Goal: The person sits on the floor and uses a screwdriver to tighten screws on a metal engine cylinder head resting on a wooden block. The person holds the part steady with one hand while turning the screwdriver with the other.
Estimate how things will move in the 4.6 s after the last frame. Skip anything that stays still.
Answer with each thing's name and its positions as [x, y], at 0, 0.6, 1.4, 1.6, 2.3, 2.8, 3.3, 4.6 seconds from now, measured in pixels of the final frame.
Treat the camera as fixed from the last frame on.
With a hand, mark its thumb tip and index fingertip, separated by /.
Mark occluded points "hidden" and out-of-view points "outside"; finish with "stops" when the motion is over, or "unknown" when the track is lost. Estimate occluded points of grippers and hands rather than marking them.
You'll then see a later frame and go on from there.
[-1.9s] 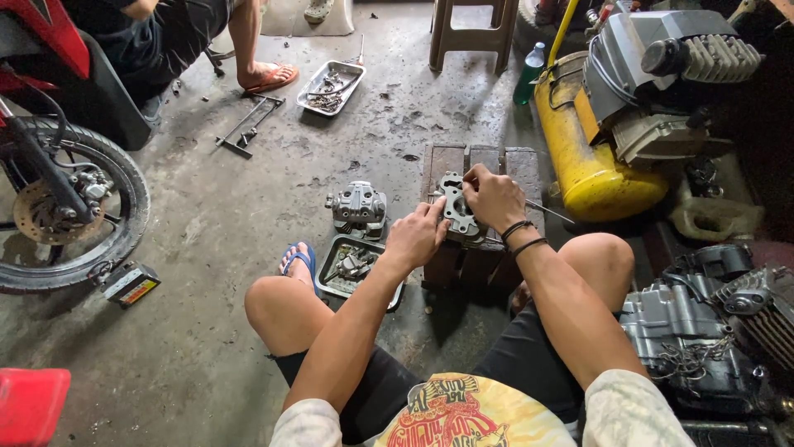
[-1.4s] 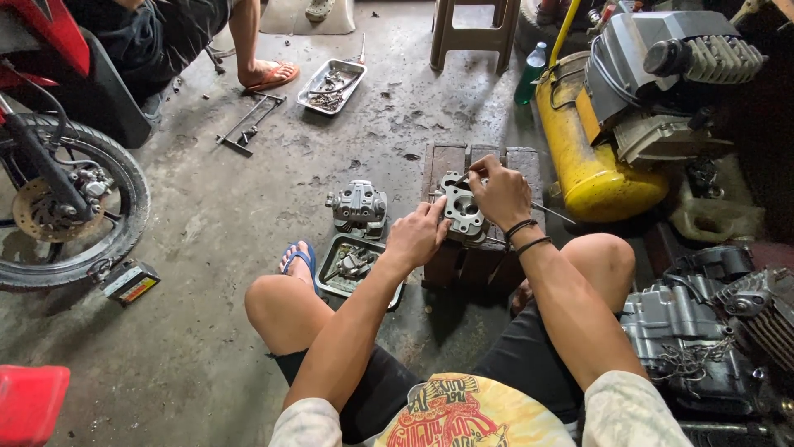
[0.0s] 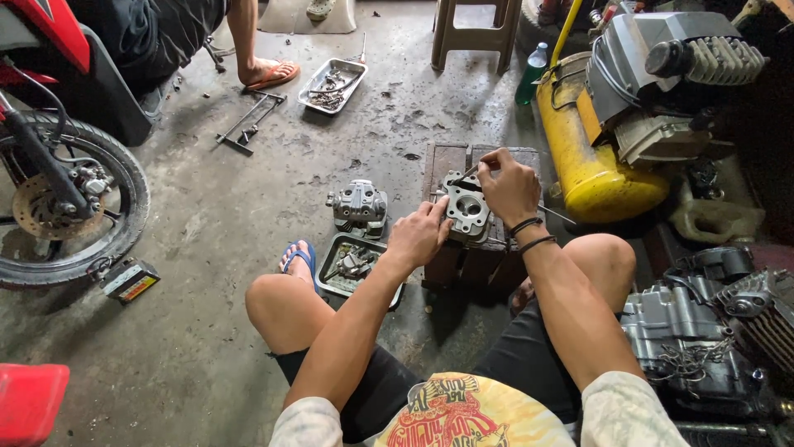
small thin metal screwdriver: [469, 173] [476, 173] [529, 167] [498, 171] [488, 163] [471, 174] [491, 153] [514, 164]
left hand: [450, 223]/[446, 199] [450, 223]/[447, 198] [450, 223]/[446, 199] [450, 223]/[446, 198] [449, 224]/[445, 198] [449, 223]/[445, 198] [450, 223]/[445, 199] [490, 232]/[459, 186]
right hand: [481, 168]/[484, 163] [490, 169]/[492, 167] [535, 170]/[541, 165] [512, 170]/[517, 166] [489, 164]/[494, 163] [483, 170]/[488, 166] [507, 158]/[512, 156] [530, 167]/[535, 164]

